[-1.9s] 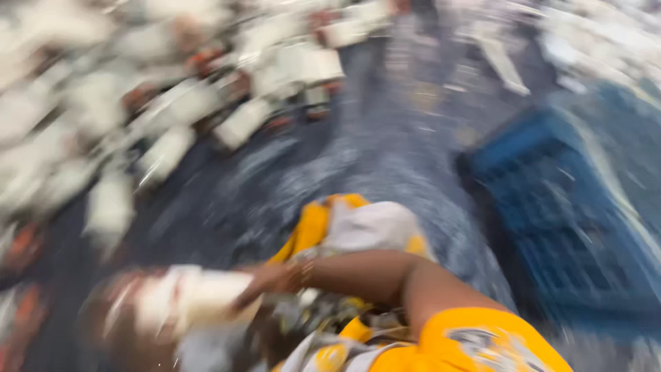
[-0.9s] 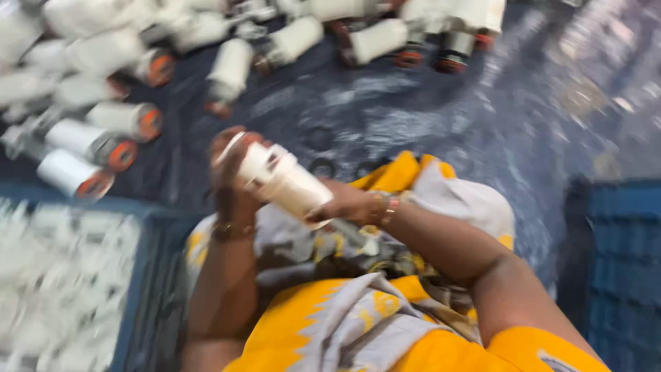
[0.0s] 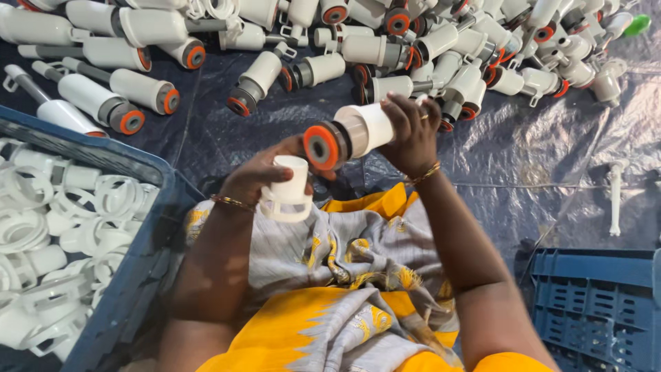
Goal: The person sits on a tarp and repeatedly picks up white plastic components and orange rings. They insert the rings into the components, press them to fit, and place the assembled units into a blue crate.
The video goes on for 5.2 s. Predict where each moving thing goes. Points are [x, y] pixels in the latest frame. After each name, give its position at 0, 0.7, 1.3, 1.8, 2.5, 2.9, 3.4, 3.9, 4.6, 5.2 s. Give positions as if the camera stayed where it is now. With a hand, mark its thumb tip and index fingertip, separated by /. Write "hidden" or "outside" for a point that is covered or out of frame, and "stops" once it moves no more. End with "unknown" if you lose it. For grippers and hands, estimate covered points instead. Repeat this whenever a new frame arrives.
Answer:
white flush valve with orange seal: [362, 130] [302, 138] [327, 169] [325, 171] [325, 144] [320, 164] [307, 143] [314, 142] [333, 156] [327, 164]
white slotted plastic valve base: [287, 189] [316, 181] [341, 153] [333, 162] [335, 163] [331, 183] [323, 161] [329, 164] [279, 152] [284, 134]
left hand: [286, 173]/[320, 143] [315, 163]/[308, 143] [305, 153]/[327, 163] [307, 158]/[315, 164] [318, 161]/[319, 156] [321, 171]/[320, 164] [308, 158]/[304, 148] [312, 163]/[308, 150] [273, 152]/[282, 148] [271, 140]/[253, 111]
right hand: [368, 132]/[386, 103] [318, 194]/[323, 164] [328, 171]/[344, 140] [319, 185]/[339, 145] [340, 178]/[338, 150] [334, 200]/[330, 157] [335, 170]/[328, 150] [338, 176]/[330, 153] [330, 177]/[348, 140] [324, 192]/[345, 149]

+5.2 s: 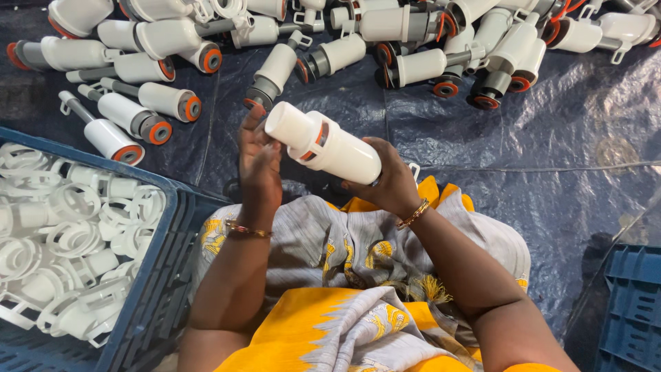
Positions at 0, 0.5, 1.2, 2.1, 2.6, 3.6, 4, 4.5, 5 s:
white flush valve with orange seal: [346, 158] [329, 171] [335, 190] [324, 214] [341, 195] [350, 191] [334, 168] [361, 125] [385, 128]
white slotted plastic valve base: [295, 130] [279, 150] [293, 158] [299, 163] [317, 135] [329, 133] [295, 121] [331, 126] [357, 155]
left hand: [278, 139]/[261, 109] [259, 131]/[256, 121] [286, 142]/[283, 127] [296, 146]/[290, 123] [319, 167]/[328, 130] [322, 156]/[331, 131] [285, 133]/[307, 121] [305, 144]/[327, 140] [355, 174]/[332, 138]
right hand: [344, 188]/[365, 140] [330, 202]/[346, 154] [340, 205]/[328, 184] [351, 216]/[316, 229] [369, 184]/[324, 200] [385, 199]/[333, 210] [367, 179]/[331, 179] [343, 151]/[368, 109] [369, 141]/[393, 112]

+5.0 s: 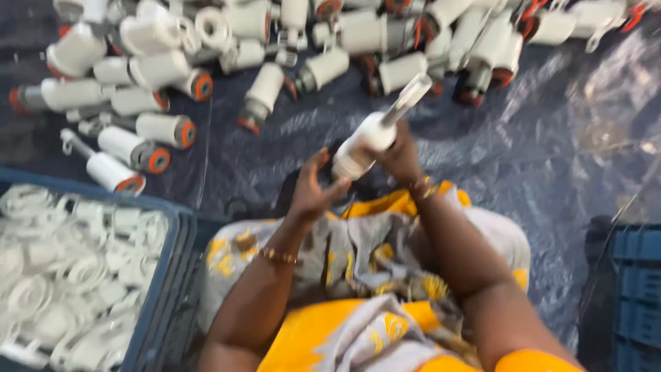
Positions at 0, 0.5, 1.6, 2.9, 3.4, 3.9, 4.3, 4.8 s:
white flush valve with orange seal: [374, 134] [248, 130] [283, 153] [351, 179] outside hidden hidden hidden
white slotted plastic valve base: [349, 163] [298, 169] [315, 157] [343, 218] outside hidden hidden hidden
black rubber washer: [340, 160] [340, 160] [323, 158] [336, 206] hidden hidden hidden hidden
left hand: [349, 182]/[323, 149] [273, 144]/[248, 133] [269, 151]/[301, 140] [319, 184]/[347, 177] [233, 200]/[243, 178] outside [80, 229]/[74, 223] [62, 157]/[50, 149]
right hand: [359, 148]/[380, 119] [349, 154]/[350, 146] [319, 174]/[328, 163] [340, 234]/[342, 210] outside [419, 153]/[391, 163] [365, 201]/[361, 191] [354, 233]/[344, 208]

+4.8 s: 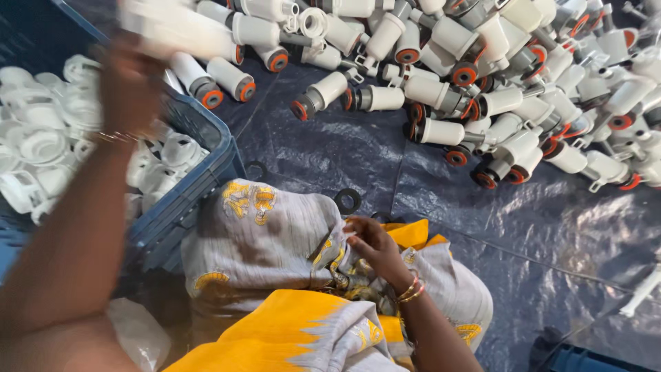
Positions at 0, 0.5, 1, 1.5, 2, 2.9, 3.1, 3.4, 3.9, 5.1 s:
white flush valve with orange seal: [323, 93] [323, 93] [319, 95] [344, 150] [342, 187] [372, 174] [362, 148] [372, 151] [367, 143] [359, 181]
white slotted plastic valve base: [170, 26] [403, 206] [344, 229] [365, 213] [366, 166] [389, 172] [393, 165] [395, 166] [391, 165] [331, 164]
left hand: [172, 54]/[164, 44] [378, 160]/[379, 139] [305, 122]/[310, 99] [355, 137]/[341, 137] [344, 163]/[347, 165] [374, 163]/[378, 166] [375, 158]/[387, 146] [375, 156]/[379, 147] [374, 161]/[373, 144] [321, 147]/[332, 150]
right hand: [351, 238]/[351, 215] [412, 219]/[397, 213] [350, 238]/[346, 233] [366, 225]/[376, 216] [362, 174]/[382, 155] [409, 177]/[398, 159] [398, 164]/[399, 154] [377, 154]/[391, 145] [388, 161]/[386, 156] [368, 215]/[384, 171]

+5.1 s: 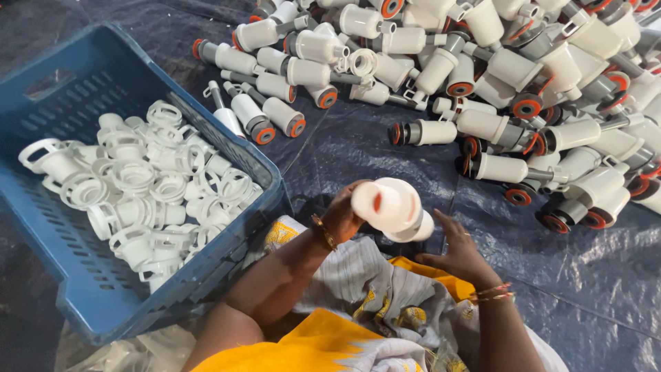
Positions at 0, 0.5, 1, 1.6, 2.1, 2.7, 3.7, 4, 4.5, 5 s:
white flush valve with orange seal: [410, 222] [401, 225] [395, 227] [388, 236] [386, 252] [380, 238] [377, 255] [393, 250] [390, 238] [359, 310]
white slotted plastic valve base: [381, 204] [353, 172] [364, 188] [354, 197] [357, 210] [359, 193] [368, 203] [389, 194] [362, 194] [321, 264]
left hand: [371, 186]/[382, 189] [351, 169]/[369, 167] [341, 171]/[345, 153] [357, 179]/[348, 171] [365, 199]/[358, 189] [365, 177]/[362, 159] [371, 182]/[373, 153] [375, 206]/[393, 170] [373, 220]/[381, 186] [356, 255]/[370, 221]
right hand: [419, 256]/[437, 210] [394, 257]/[414, 220] [387, 254]/[411, 223] [377, 262]/[400, 229] [385, 270]/[385, 249] [375, 261]/[394, 235] [399, 260]/[361, 262] [418, 256]/[371, 257] [388, 262]/[392, 225] [365, 305]/[333, 282]

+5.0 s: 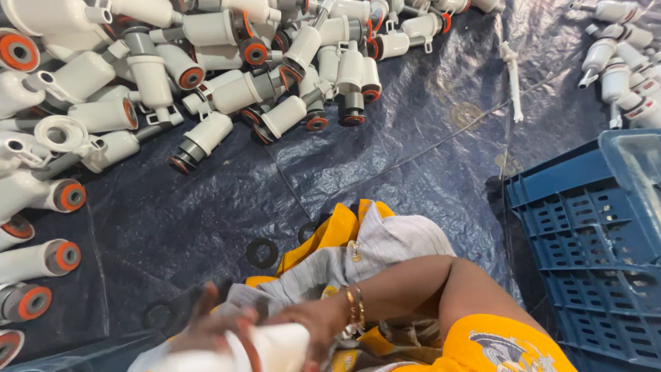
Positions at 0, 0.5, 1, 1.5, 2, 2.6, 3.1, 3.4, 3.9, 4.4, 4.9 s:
white flush valve with orange seal: [279, 347] [260, 268] [279, 255] [189, 249] [245, 235] [248, 239] [264, 251] [252, 263] hidden hidden hidden
white slotted plastic valve base: [207, 360] [200, 236] [222, 217] [177, 221] [245, 204] [258, 215] [276, 226] [273, 245] hidden hidden hidden
black rubber washer: [262, 253] [262, 253] [262, 253] [262, 253] [256, 238] [245, 211] [259, 230] [262, 254] hidden hidden hidden
white flush valve with orange seal: [282, 117] [282, 117] [282, 117] [282, 117] [282, 117] [282, 117] [282, 117] [282, 117] [282, 117] [282, 113] [286, 165]
left hand: [228, 314]/[220, 264] [214, 263]/[206, 213] [211, 261]/[241, 208] [213, 242]/[171, 227] [269, 242]/[226, 217] [279, 247]/[242, 218] [293, 260]/[255, 229] [285, 267]/[253, 239] [259, 268]/[243, 240] [279, 259]/[264, 231] [278, 235]/[266, 213]
right hand: [272, 347]/[238, 353] [285, 247]/[256, 283] [288, 225]/[259, 274] [286, 225]/[290, 211] [260, 247]/[261, 233] [262, 215]/[266, 208] [260, 236]/[276, 190] [264, 277]/[260, 235] [413, 101]/[431, 72] [245, 145]/[249, 114] [280, 209]/[273, 196]

